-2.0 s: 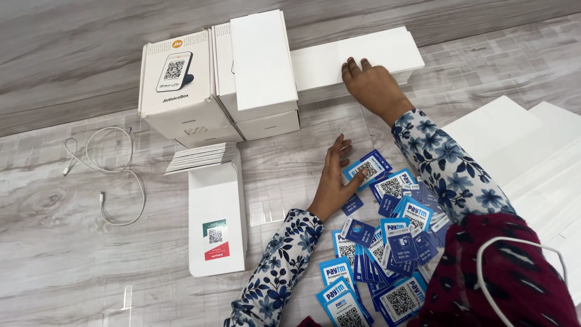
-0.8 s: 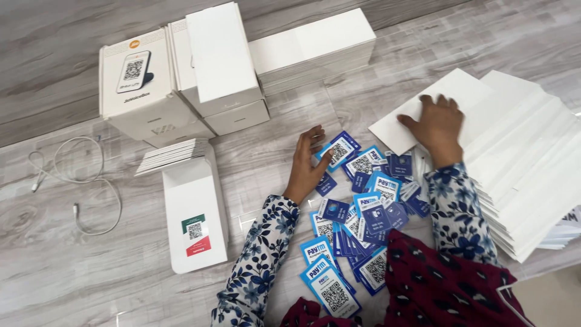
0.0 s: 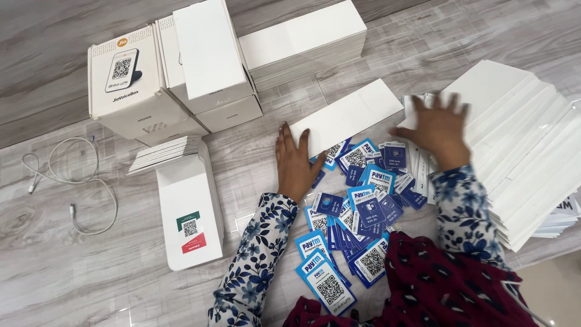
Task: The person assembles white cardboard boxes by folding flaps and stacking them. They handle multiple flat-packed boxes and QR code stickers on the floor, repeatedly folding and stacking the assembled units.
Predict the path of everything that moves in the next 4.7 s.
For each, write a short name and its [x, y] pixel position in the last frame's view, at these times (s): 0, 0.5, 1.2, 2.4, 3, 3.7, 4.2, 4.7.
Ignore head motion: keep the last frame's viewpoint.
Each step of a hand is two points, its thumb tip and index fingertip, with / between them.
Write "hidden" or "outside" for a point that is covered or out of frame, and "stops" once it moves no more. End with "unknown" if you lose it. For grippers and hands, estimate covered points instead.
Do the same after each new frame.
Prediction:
bunch of flat white cardboard boxes: [345, 118] [348, 117] [351, 115] [330, 122] [330, 120] [335, 128] stops
left hand: [326, 153]/[305, 130] [325, 155]/[295, 127] [323, 150]/[282, 114] [278, 133]/[273, 138] [283, 132]/[277, 137] [281, 130]/[275, 135] [273, 132]/[266, 130] [273, 130]/[274, 133]
right hand: [389, 134]/[414, 92] [431, 103]/[425, 87] [409, 98]/[414, 84] [369, 116]/[383, 93] [410, 148]/[424, 113] [492, 72]/[486, 67] [409, 116]/[417, 102] [427, 115]/[427, 104]

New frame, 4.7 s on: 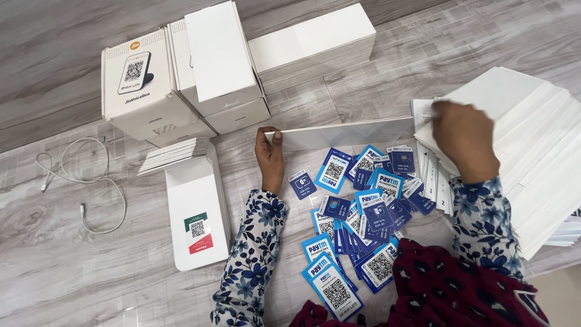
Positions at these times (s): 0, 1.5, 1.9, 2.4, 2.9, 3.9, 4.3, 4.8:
bunch of flat white cardboard boxes: [338, 134] [337, 126] [332, 127] [329, 127] [354, 108] [314, 34] stops
left hand: [279, 131]/[280, 134] [265, 132]/[278, 133] [265, 132]/[275, 135] [264, 131]/[272, 135] [254, 134]/[271, 130] [265, 124]/[280, 127] stops
right hand: [435, 117]/[435, 106] [377, 118]/[386, 98] [372, 121]/[378, 97] [335, 131]/[321, 108] [365, 104]/[343, 100] [322, 56]/[314, 36] [318, 59]/[332, 37] [371, 58]/[382, 34]

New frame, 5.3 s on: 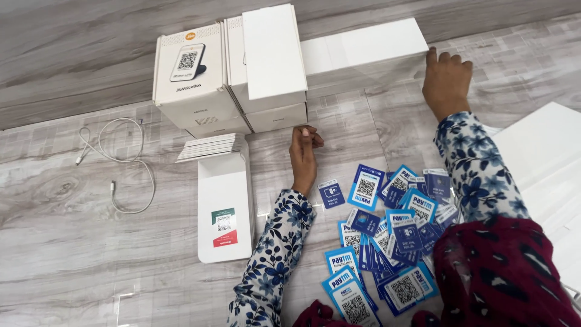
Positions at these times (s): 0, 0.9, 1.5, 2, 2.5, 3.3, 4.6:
bunch of flat white cardboard boxes: hidden [514, 143] [349, 155] [344, 155] [344, 154] [349, 156] [362, 143]
left hand: [305, 130]/[316, 134] [342, 145]/[340, 141] [311, 137]/[358, 136] [337, 141]/[361, 142] [336, 142]/[359, 140] [319, 136]/[361, 137] [297, 130]/[293, 122]
right hand: [433, 75]/[439, 50] [463, 172]/[469, 144] [359, 212]/[339, 188] [450, 171]/[455, 146] [466, 166]/[462, 158] [388, 175]/[399, 169] [469, 129]/[432, 127]

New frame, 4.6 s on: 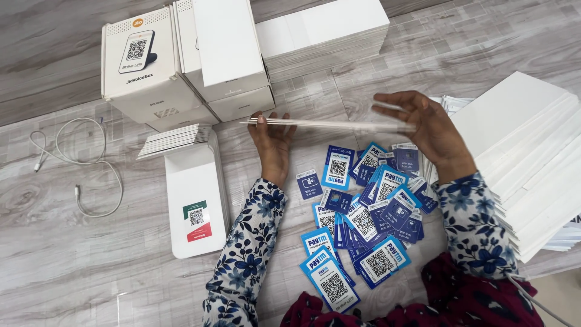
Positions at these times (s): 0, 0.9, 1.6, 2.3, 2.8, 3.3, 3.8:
left hand: [262, 117]/[259, 110] [282, 119]/[270, 118] [282, 119]/[257, 118] [281, 118]/[269, 116] [283, 118]/[267, 113] [277, 118]/[271, 117] [268, 124]/[280, 120]
right hand: [426, 99]/[392, 101] [392, 100]/[384, 103] [397, 116]/[425, 90] [496, 94]/[485, 80] [444, 86]/[442, 84] [397, 102]/[387, 112] [404, 104]/[392, 107]

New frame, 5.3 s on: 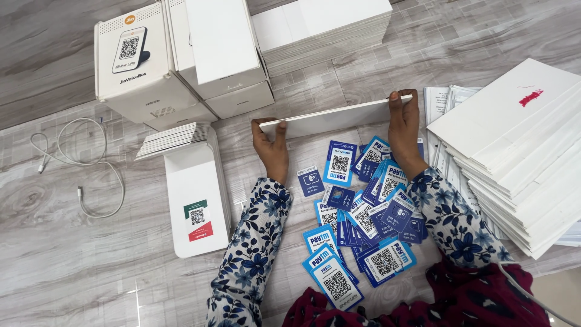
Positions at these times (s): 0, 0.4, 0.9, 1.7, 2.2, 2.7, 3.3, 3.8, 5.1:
bunch of flat white cardboard boxes: [336, 117] [338, 116] [337, 117] [338, 117] [333, 118] [333, 116] [367, 36] [323, 21] [319, 15]
left hand: [285, 119]/[275, 119] [299, 123]/[281, 120] [299, 122]/[279, 120] [300, 124]/[280, 121] [300, 124]/[280, 120] [298, 125]/[279, 121] [285, 120]/[276, 115] [288, 120]/[283, 119] [292, 119]/[288, 119]
right hand: [395, 93]/[391, 98] [398, 93]/[393, 99] [381, 101]/[393, 98] [390, 97]/[393, 98] [345, 118]/[344, 91] [338, 118]/[314, 108] [371, 42]/[350, 33] [326, 40]/[301, 31] [343, 27]/[341, 14]

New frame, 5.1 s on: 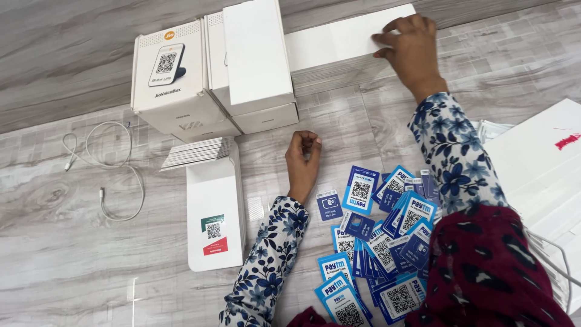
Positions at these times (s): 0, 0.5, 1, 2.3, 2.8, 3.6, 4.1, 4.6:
flat white cardboard box with red mark: [543, 148] [543, 148] [543, 148] [543, 148] [543, 148] [543, 148] [543, 148] [508, 149]
right hand: [378, 53]/[378, 41] [416, 50]/[427, 36] [417, 50]/[426, 43] [396, 76]/[433, 48] [365, 109]/[387, 61] [341, 127]/[351, 85] [469, 164]/[491, 123] [450, 150]/[491, 126]

